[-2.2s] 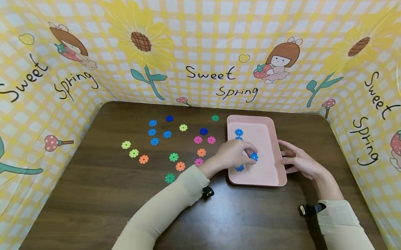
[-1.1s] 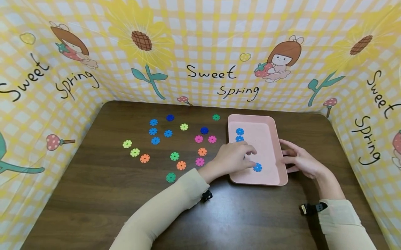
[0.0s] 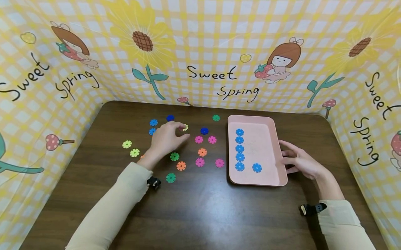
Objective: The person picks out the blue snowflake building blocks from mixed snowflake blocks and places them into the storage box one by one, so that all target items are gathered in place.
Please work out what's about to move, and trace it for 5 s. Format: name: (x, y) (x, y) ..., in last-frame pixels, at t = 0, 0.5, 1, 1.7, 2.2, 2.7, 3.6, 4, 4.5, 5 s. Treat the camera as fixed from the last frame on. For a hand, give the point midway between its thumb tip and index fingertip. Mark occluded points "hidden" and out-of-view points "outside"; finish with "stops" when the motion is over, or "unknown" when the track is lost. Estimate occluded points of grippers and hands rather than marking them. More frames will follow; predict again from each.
blue snowflake block: (168, 133) (168, 133) (168, 133) (168, 133) (174, 133) (193, 132) (245, 144) (255, 154) (257, 159) (257, 158)
left hand: (182, 131) (165, 131) (164, 133) (165, 134) (172, 134) (189, 133) (240, 145) (250, 153) (251, 156) (242, 149)

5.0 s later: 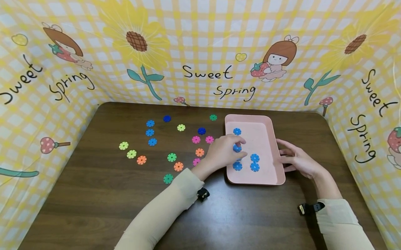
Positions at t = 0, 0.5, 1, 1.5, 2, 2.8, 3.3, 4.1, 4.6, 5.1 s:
blue snowflake block: (152, 142) (152, 142) (152, 142) (152, 141) (152, 141) (157, 140) (187, 136) (238, 141) (252, 147) (254, 148)
left hand: (239, 148) (203, 139) (160, 137) (148, 141) (147, 141) (153, 139) (182, 137) (233, 142) (246, 147) (248, 146)

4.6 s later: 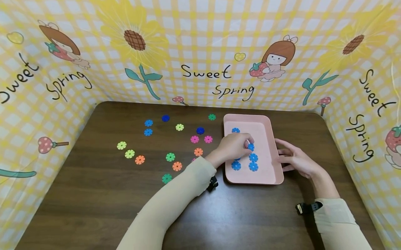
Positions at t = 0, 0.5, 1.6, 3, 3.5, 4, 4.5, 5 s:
blue snowflake block: (148, 132) (148, 132) (148, 132) (147, 131) (147, 131) (147, 131) (154, 129) (186, 126)
left hand: (245, 147) (247, 146) (201, 134) (144, 130) (144, 131) (143, 132) (151, 129) (182, 126)

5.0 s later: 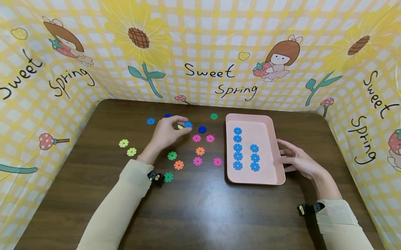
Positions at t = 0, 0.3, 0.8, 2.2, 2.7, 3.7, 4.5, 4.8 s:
blue snowflake block: (188, 125) (211, 126) (241, 131) (254, 140) stops
left hand: (184, 125) (207, 127) (237, 132) (245, 135) (219, 125) (149, 117) (146, 121) (147, 121)

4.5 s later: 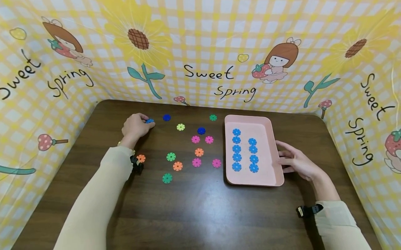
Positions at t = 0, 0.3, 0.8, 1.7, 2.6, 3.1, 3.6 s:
blue snowflake block: (150, 122) (150, 122) (153, 121) (212, 118) (246, 128) (251, 131) (251, 133)
left hand: (145, 122) (146, 122) (151, 121) (207, 118) (241, 128) (245, 130) (247, 129)

